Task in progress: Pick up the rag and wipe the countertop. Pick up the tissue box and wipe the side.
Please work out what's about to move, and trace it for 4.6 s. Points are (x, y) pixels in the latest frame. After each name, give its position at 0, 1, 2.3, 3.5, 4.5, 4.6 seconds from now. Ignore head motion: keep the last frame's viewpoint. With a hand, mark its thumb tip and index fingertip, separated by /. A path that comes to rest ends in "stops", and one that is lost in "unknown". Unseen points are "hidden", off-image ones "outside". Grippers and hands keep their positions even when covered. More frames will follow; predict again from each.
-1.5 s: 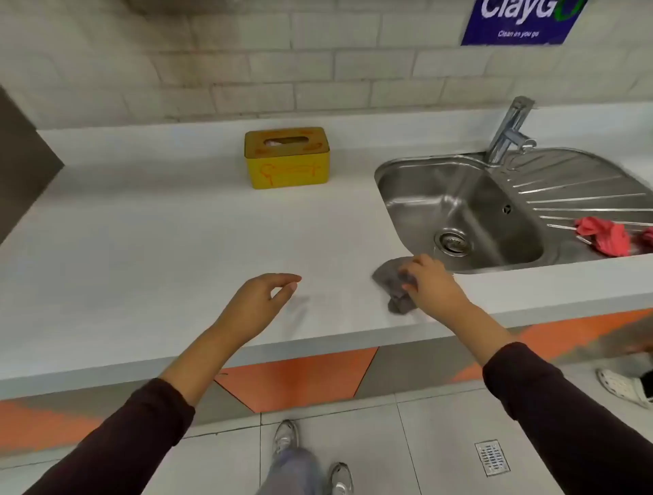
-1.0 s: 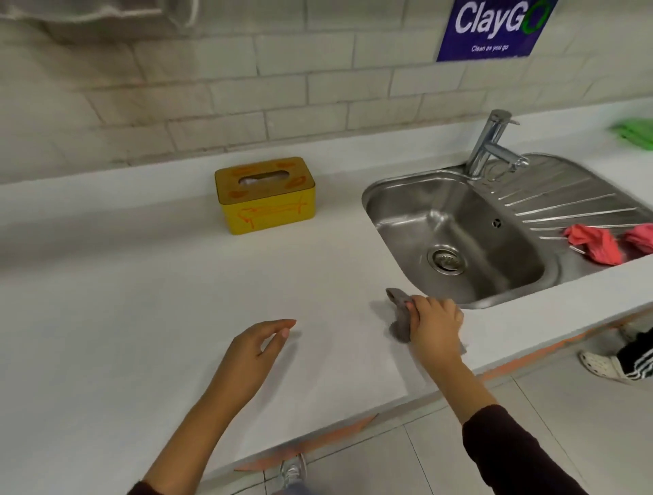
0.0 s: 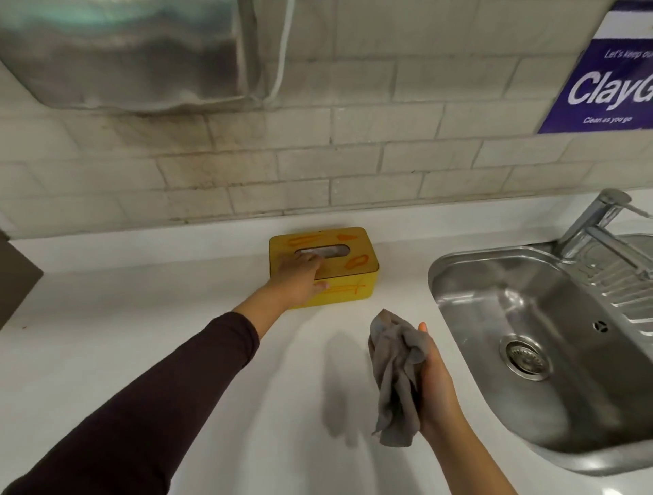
gray cloth rag: (396, 374) (500, 474) (411, 387) (372, 402) (370, 400) (354, 413)
yellow tissue box: (326, 266) (359, 416) (343, 410) (347, 406) stops
left hand: (328, 282)/(321, 256) (370, 407)/(359, 374) (353, 367)/(347, 368) (350, 357)/(346, 365) (347, 357)/(343, 360) (347, 354)/(345, 358)
right hand: (418, 326)/(382, 337) (521, 441)/(513, 421) (417, 389)/(411, 350) (372, 401)/(365, 363) (369, 401)/(357, 367) (355, 418)/(343, 382)

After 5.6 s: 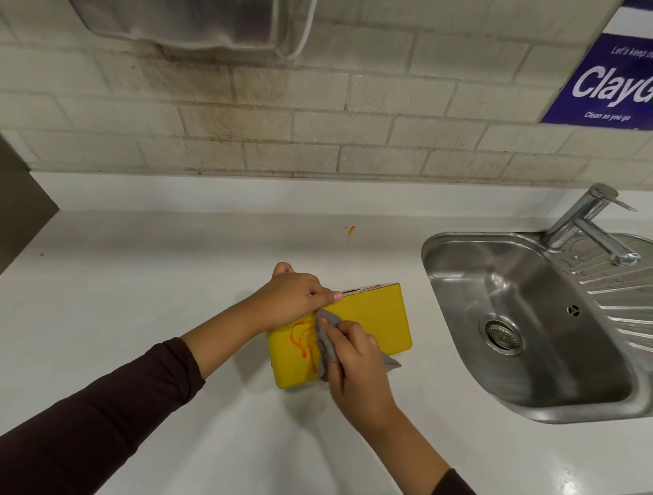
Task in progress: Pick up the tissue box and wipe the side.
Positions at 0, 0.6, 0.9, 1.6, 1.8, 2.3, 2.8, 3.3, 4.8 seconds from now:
gray cloth rag: (329, 344) (319, 351) (327, 340) (310, 346) (325, 343) (319, 340) (321, 344) (322, 347) (418, 387)
left hand: (341, 292)/(331, 307) (340, 292)/(335, 304) (341, 290)/(331, 308) (339, 291)/(331, 305) (339, 288)/(333, 300) (340, 287)/(332, 303) (342, 292)/(337, 300) (341, 291)/(337, 298) (365, 286)/(351, 313)
right hand: (325, 343)/(319, 317) (315, 354)/(309, 327) (325, 334)/(319, 311) (307, 345)/(299, 322) (326, 338)/(318, 319) (320, 335)/(311, 318) (322, 342)/(312, 328) (324, 347)/(313, 341) (438, 345)/(423, 345)

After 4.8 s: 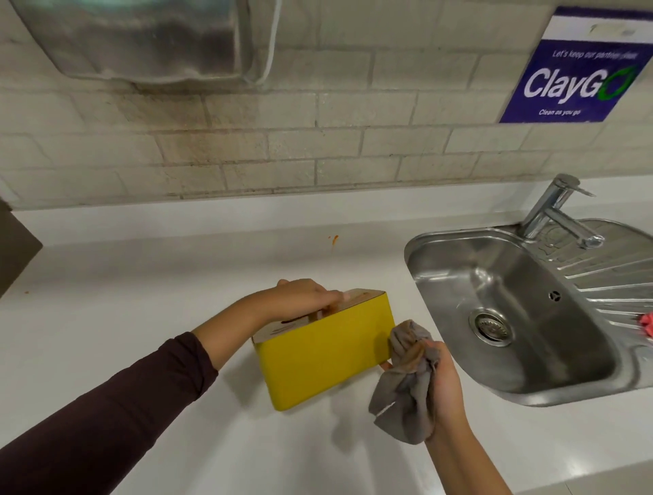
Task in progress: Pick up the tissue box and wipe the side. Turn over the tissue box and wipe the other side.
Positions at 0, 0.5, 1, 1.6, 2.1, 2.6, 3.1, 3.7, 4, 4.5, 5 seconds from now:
gray cloth rag: (406, 383) (428, 384) (403, 387) (353, 303) (361, 299) (351, 295) (344, 294) (328, 303) (344, 305) (346, 311) (335, 319)
yellow tissue box: (324, 345) (335, 321) (323, 319) (316, 324) (317, 321) (316, 317) (311, 316) (312, 319) (315, 320) stops
left hand: (346, 291)/(336, 318) (351, 286)/(342, 289) (306, 290)/(313, 293) (288, 280)/(308, 297) (293, 279)/(310, 293) (291, 274)/(307, 290) (282, 276)/(303, 284) (283, 277)/(305, 292) (286, 280)/(307, 293) (286, 285)/(309, 297) (285, 284)/(307, 298)
right hand: (422, 340)/(408, 342) (437, 346)/(424, 339) (429, 345)/(399, 376) (352, 300)/(345, 274) (366, 293)/(349, 269) (354, 288)/(342, 266) (342, 291)/(331, 269) (332, 292)/(317, 265) (343, 304)/(329, 281) (349, 305)/(331, 286) (337, 316)/(317, 297)

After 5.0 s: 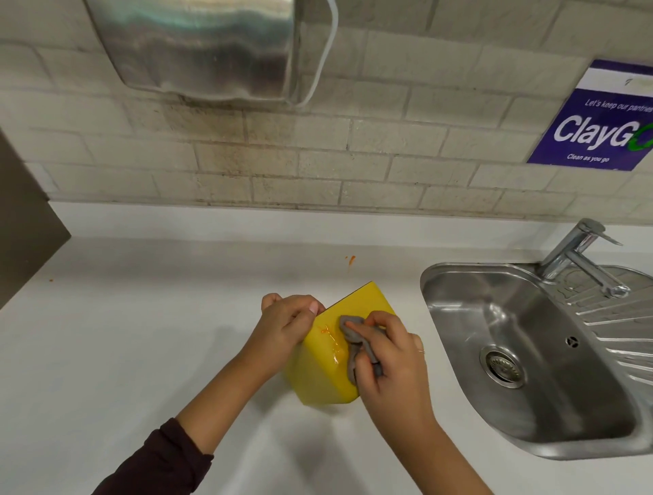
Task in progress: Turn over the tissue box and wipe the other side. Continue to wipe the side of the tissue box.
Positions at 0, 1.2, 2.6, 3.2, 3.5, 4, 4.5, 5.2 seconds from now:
gray cloth rag: (358, 345) (341, 356) (383, 351) (346, 382) (428, 401) (388, 409) (385, 399) (293, 365)
yellow tissue box: (339, 344) (343, 341) (342, 347) (344, 341) (343, 344) (284, 400) (258, 419) (242, 432)
left hand: (310, 304)/(328, 319) (313, 300)/(315, 324) (318, 309)/(330, 321) (321, 306)/(327, 323) (327, 322)/(329, 322) (233, 431)/(261, 370) (199, 406)/(226, 401) (201, 411)/(222, 407)
right hand: (360, 342)/(341, 320) (344, 355)/(310, 341) (390, 352)/(379, 332) (358, 382)/(344, 378) (446, 366)/(440, 364) (409, 400)/(390, 368) (402, 398)/(380, 358) (289, 378)/(295, 344)

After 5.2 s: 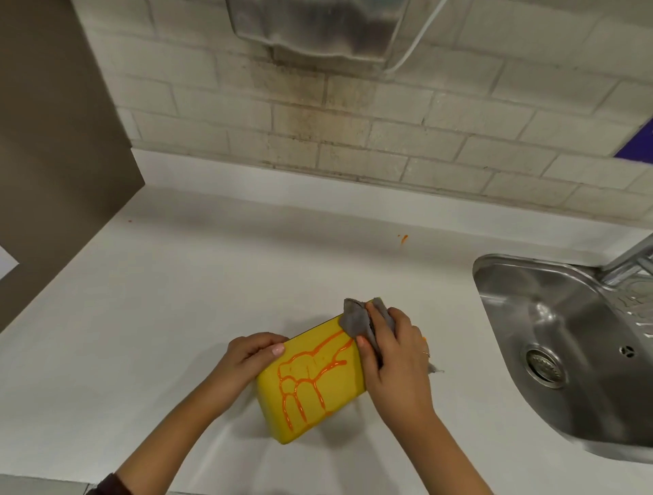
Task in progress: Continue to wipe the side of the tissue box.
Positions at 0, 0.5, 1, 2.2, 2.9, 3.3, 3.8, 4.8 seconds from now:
gray cloth rag: (365, 322) (382, 327) (385, 338) (355, 338) (328, 360) (344, 348) (351, 345) (336, 357)
yellow tissue box: (318, 373) (323, 380) (332, 371) (340, 360) (338, 358) (336, 358) (337, 356) (335, 350)
left hand: (284, 347)/(299, 348) (288, 361)/(304, 351) (297, 354)/(311, 345) (301, 350)/(313, 338) (295, 345)/(310, 335) (299, 348)/(310, 335) (296, 350)/(311, 335) (287, 341)/(307, 330)
right hand: (362, 332)/(367, 303) (379, 330)/(379, 302) (388, 329)/(374, 321) (360, 323)/(345, 311) (333, 344)/(321, 337) (345, 336)/(335, 332) (352, 333)/(342, 327) (345, 337)/(327, 334)

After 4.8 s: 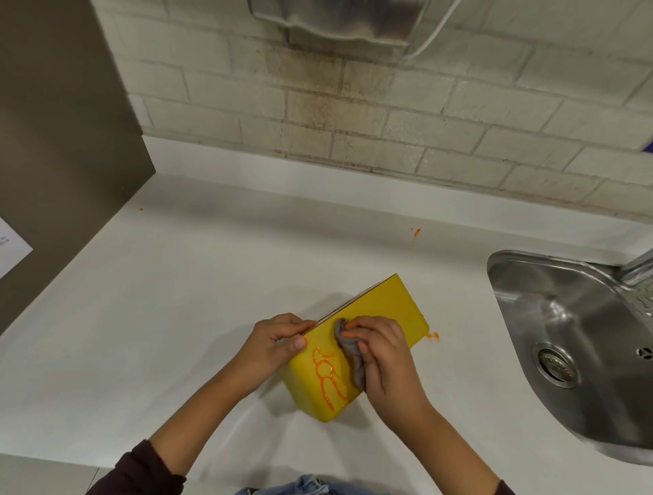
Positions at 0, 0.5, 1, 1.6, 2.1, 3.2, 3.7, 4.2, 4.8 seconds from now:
gray cloth rag: (351, 352) (345, 361) (338, 375) (320, 389) (386, 420) (448, 353) (452, 432) (424, 435) (459, 377)
yellow tissue box: (351, 345) (350, 343) (351, 339) (350, 332) (353, 339) (348, 333) stops
left hand: (304, 335)/(321, 324) (305, 336)/(321, 317) (306, 331)/(321, 318) (308, 329)/(319, 310) (314, 333)/(323, 310) (304, 323)/(316, 313) (301, 326)/(311, 317) (301, 323)/(310, 316) (305, 325)/(318, 315)
right hand: (362, 332)/(342, 329) (353, 339)/(336, 336) (342, 360)/(321, 356) (331, 384)/(303, 374) (393, 400)/(372, 402) (475, 318)/(454, 321) (493, 366)/(475, 365) (437, 447)/(414, 390) (478, 348)/(474, 344)

